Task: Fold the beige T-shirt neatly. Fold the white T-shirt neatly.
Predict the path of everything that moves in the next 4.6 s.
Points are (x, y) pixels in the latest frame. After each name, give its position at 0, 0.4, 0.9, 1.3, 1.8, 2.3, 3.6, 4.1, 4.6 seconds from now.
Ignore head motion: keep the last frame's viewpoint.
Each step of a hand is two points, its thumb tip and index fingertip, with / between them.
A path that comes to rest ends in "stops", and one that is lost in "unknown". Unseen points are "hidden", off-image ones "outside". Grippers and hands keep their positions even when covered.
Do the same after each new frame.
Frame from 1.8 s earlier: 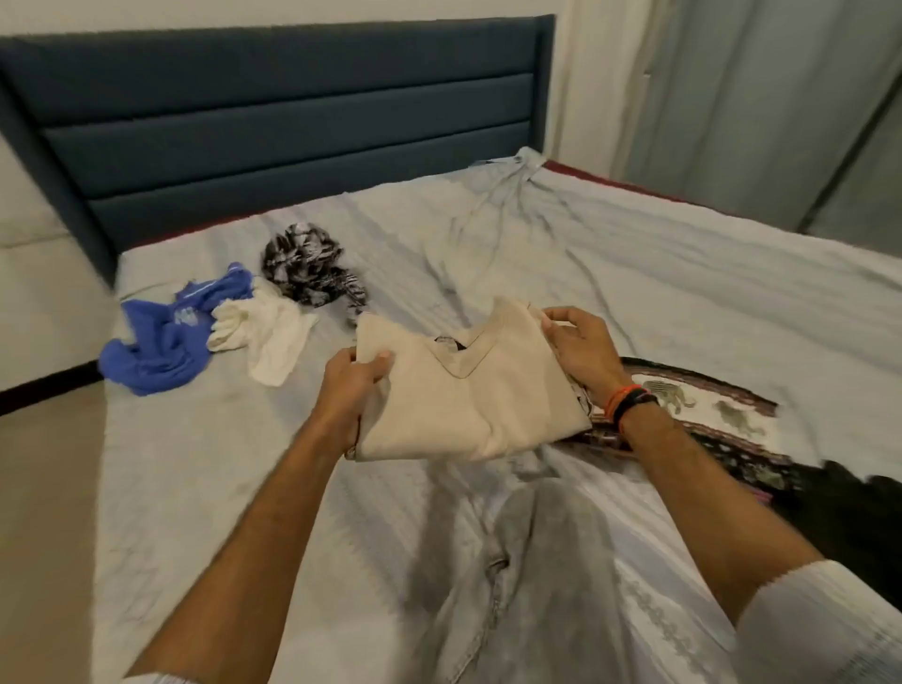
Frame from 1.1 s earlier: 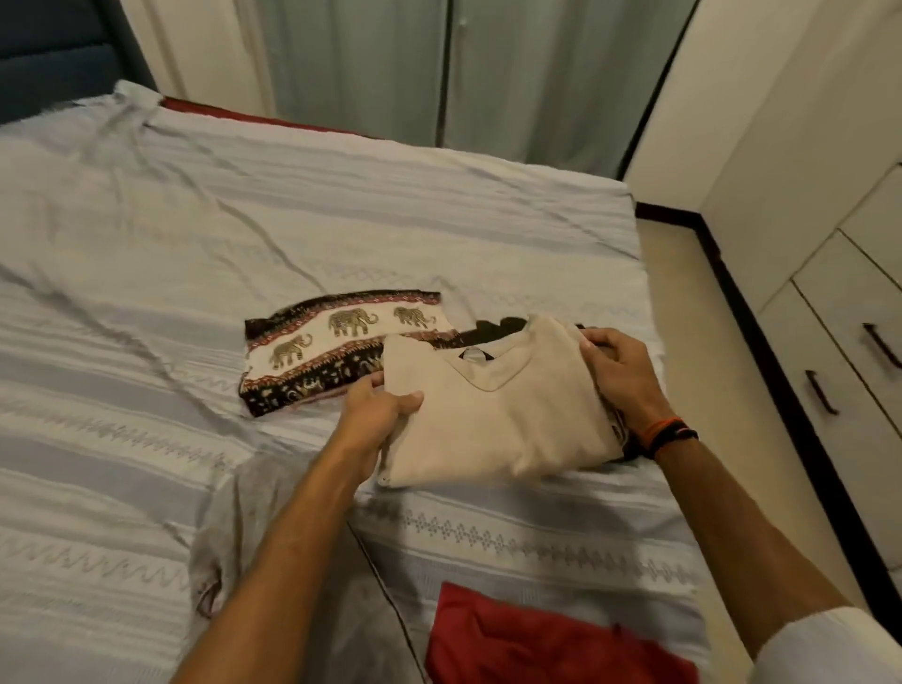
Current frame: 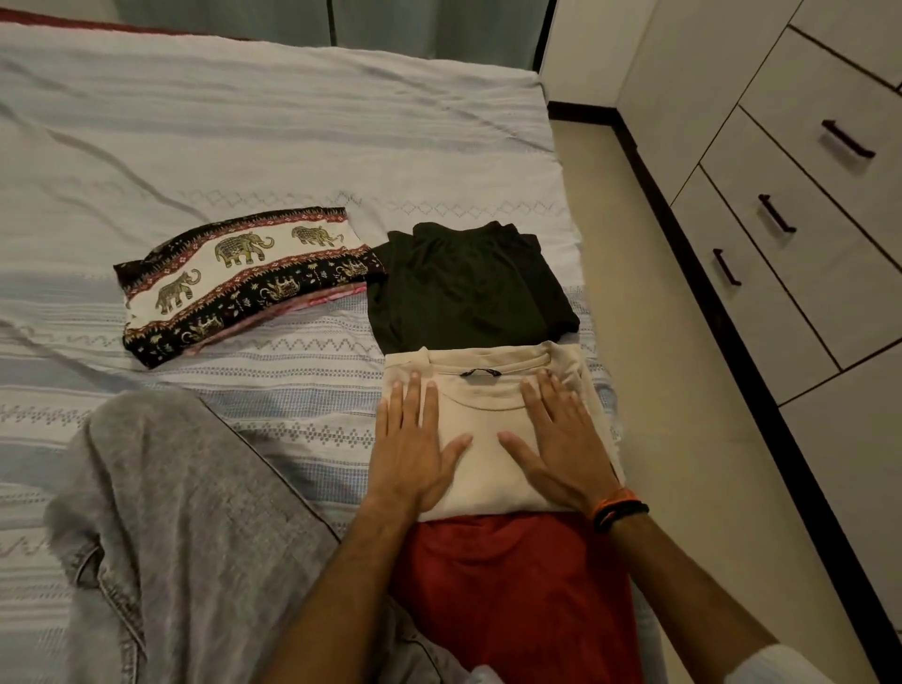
left hand: (471, 431)/(428, 379) (459, 412)/(420, 366) (118, 347)/(72, 326) outside outside outside unknown
right hand: (506, 431)/(528, 378) (497, 400)/(526, 361) (147, 305)/(152, 268) outside outside outside unknown

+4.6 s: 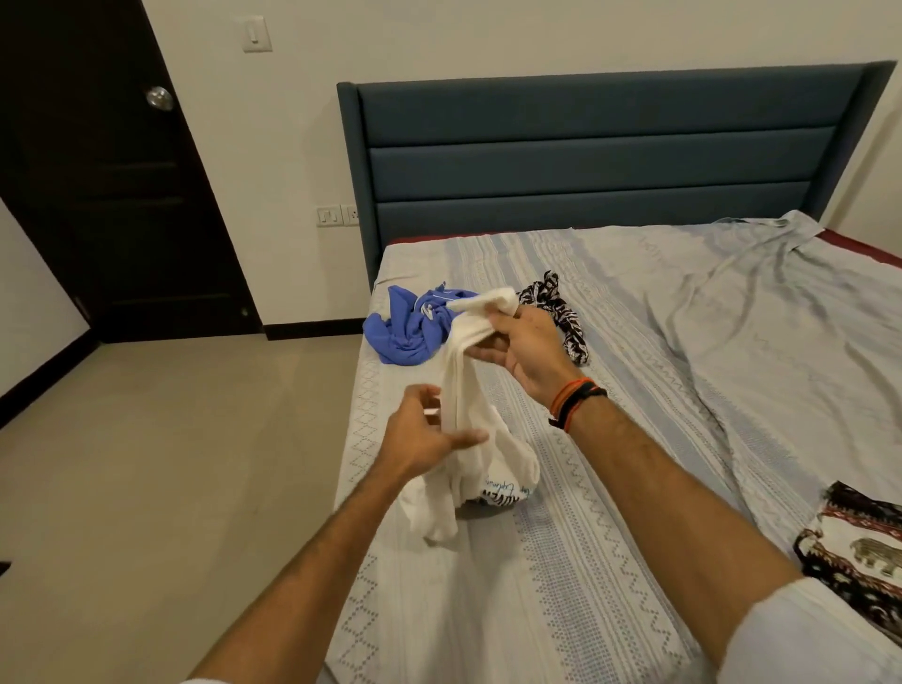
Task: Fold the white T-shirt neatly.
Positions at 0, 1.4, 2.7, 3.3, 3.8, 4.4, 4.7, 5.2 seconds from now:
white printed T-shirt: (472, 430) (414, 294) (394, 207) (343, 237) (301, 219) (315, 152) (387, 101) (428, 166)
left hand: (486, 431)/(444, 400) (410, 212)/(409, 189) (388, 37)/(396, 24) outside outside outside outside outside
right hand: (487, 313)/(473, 309) (421, 165)/(409, 174) (428, 54)/(422, 57) outside outside outside (383, 29)/(439, 33) outside

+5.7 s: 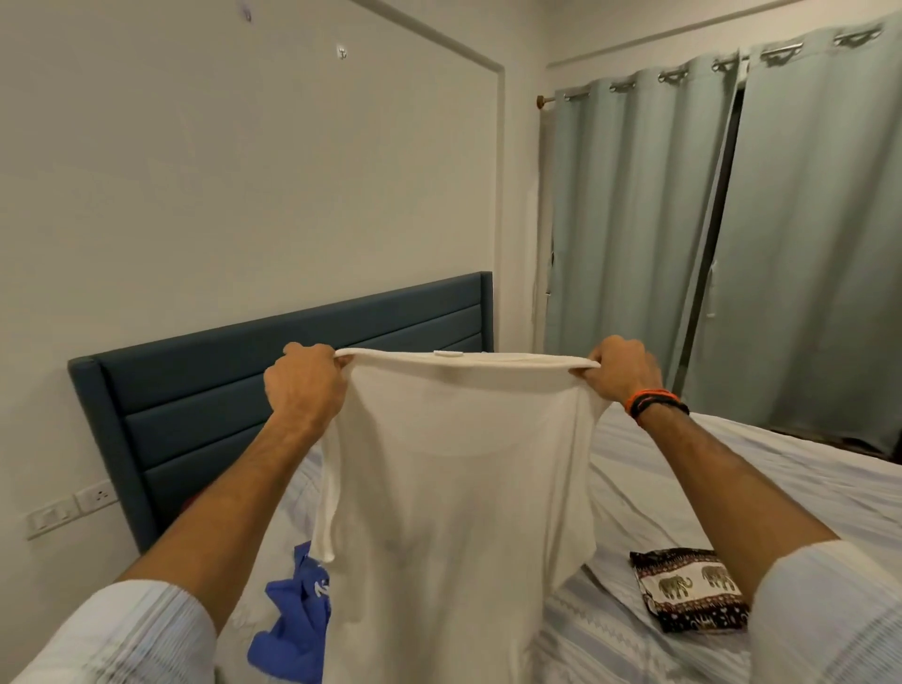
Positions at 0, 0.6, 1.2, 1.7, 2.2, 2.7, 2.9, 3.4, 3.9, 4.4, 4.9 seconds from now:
white printed T-shirt: (451, 515) (489, 449) (524, 454) (532, 454) (523, 467) (494, 485) (486, 435) (483, 327) (514, 604) outside outside
left hand: (334, 360)/(329, 370) (372, 305)/(378, 315) (407, 317)/(401, 315) (402, 333)/(397, 344) (407, 367)/(409, 377) (420, 421)/(422, 429) (421, 354)/(428, 355) (405, 275)/(414, 273) (405, 667)/(417, 677) outside outside
right hand: (576, 366)/(594, 373) (613, 318)/(611, 320) (642, 314)/(643, 322) (640, 338)/(648, 352) (619, 373)/(626, 384) (567, 427)/(567, 425) (555, 352)/(554, 348) (597, 273)/(594, 272) (688, 660)/(681, 660) outside outside

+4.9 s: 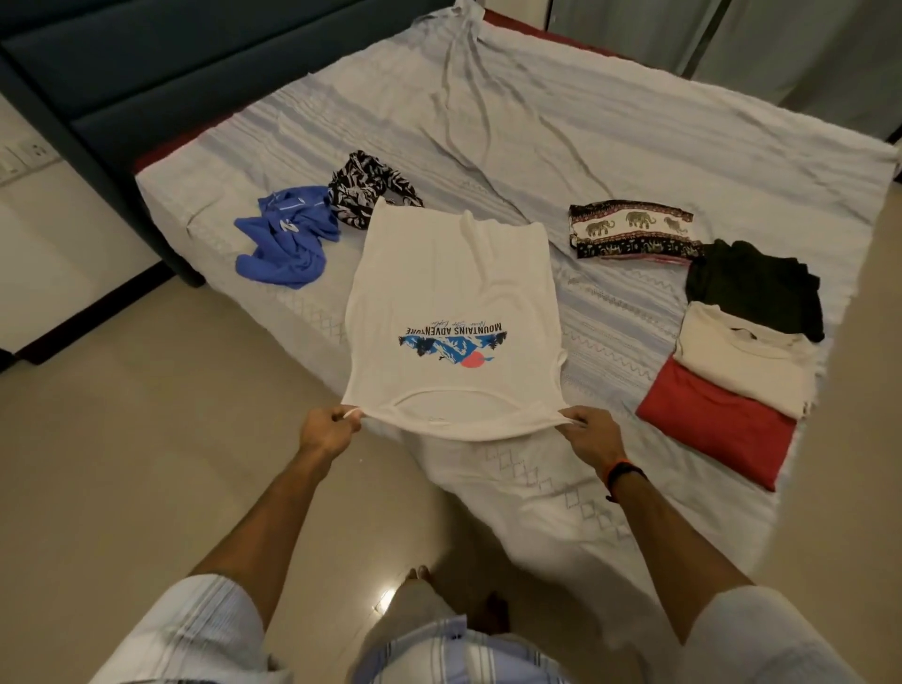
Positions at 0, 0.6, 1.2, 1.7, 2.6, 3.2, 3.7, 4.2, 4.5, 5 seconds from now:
white printed T-shirt: (454, 317) (457, 281) (452, 279) (453, 287) (461, 311) (458, 309) (457, 306) (454, 298) (458, 307) (458, 307)
left hand: (356, 414)/(358, 418) (380, 302)/(382, 307) (433, 326)/(422, 292) (419, 378)/(415, 327) (369, 383)/(398, 359) (359, 350)/(361, 348) (367, 285)/(372, 279) (377, 258)/(382, 248) (436, 308)/(423, 289) (424, 320)/(402, 305)
right hand: (557, 424)/(555, 422) (548, 311)/(546, 307) (469, 325)/(482, 302) (481, 372)/(500, 337) (545, 375)/(529, 358) (556, 356)/(547, 354) (541, 287)/(540, 285) (543, 270)/(543, 261) (468, 306)/(488, 291) (475, 334)/(484, 318)

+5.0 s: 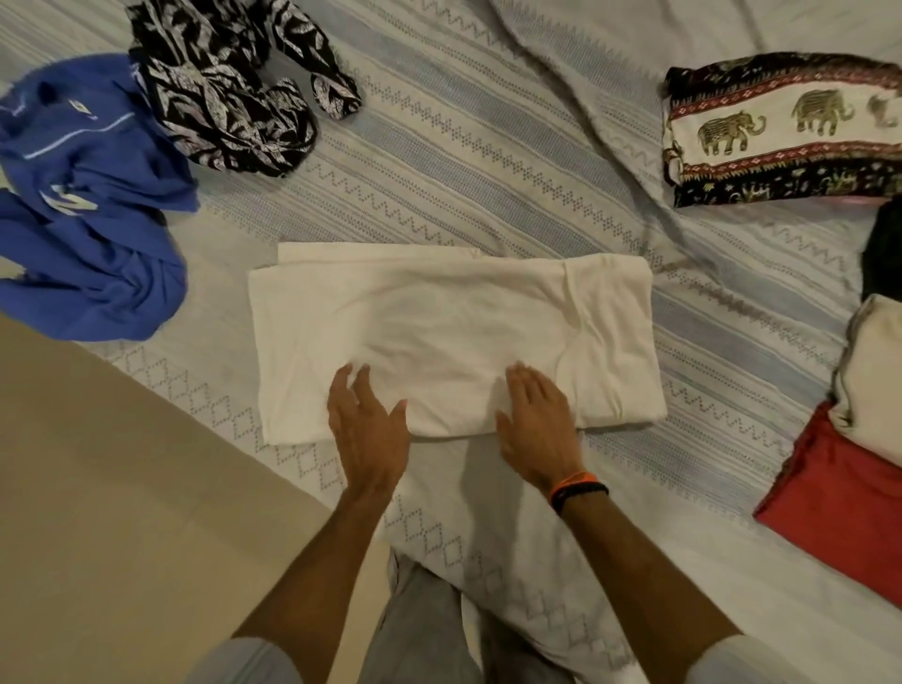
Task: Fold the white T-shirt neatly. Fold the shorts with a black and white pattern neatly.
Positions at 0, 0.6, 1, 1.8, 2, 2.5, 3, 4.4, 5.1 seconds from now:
white printed T-shirt: (458, 346) (467, 347) (573, 346) (574, 347) (574, 347) (574, 351) (619, 382) outside outside
left hand: (402, 403)/(356, 374) (356, 363)/(334, 359) (600, 464)/(623, 410) (540, 421)/(513, 346) (541, 421)/(511, 348) (523, 383)/(480, 383) (565, 403)/(545, 368) outside/(852, 431) outside
right hand: (499, 420)/(510, 375) (458, 464)/(475, 395) (681, 385)/(627, 372) (645, 335)/(685, 286) (581, 360)/(587, 314) (614, 375)/(649, 374) (663, 406)/(662, 384) outside outside

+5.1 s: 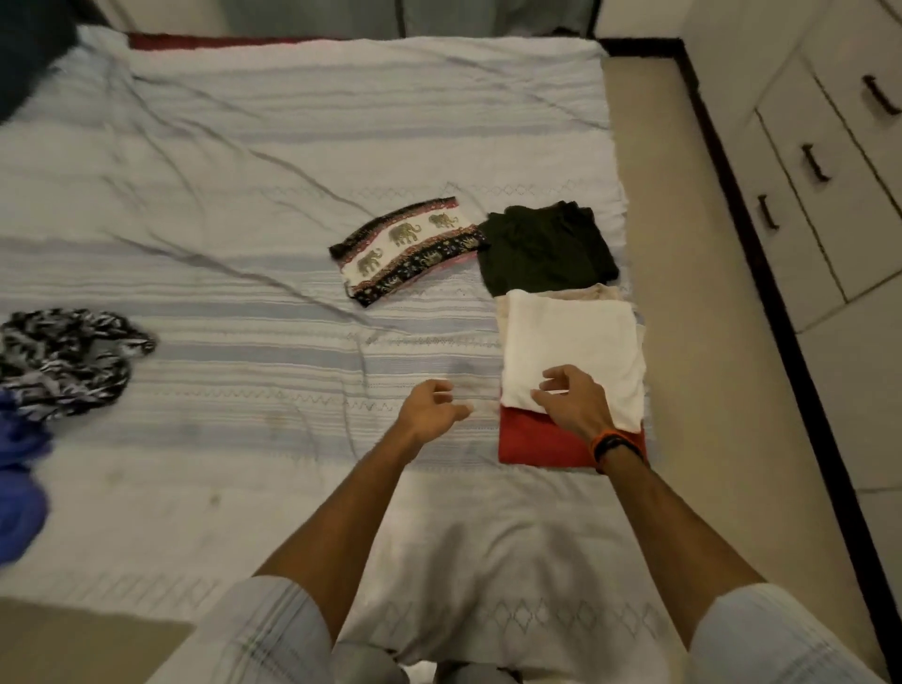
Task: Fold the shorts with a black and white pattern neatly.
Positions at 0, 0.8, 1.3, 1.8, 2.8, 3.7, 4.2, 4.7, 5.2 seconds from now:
black and white patterned shorts: (63, 360) (63, 360) (63, 360) (16, 356) outside outside outside outside outside
left hand: (467, 409)/(446, 388) (20, 491)/(13, 488) (21, 422)/(23, 419) (20, 369)/(24, 370) outside outside outside unknown
right hand: (527, 392)/(540, 378) (88, 422)/(98, 411) (41, 412)/(55, 404) (54, 399)/(76, 375) outside outside outside outside unknown

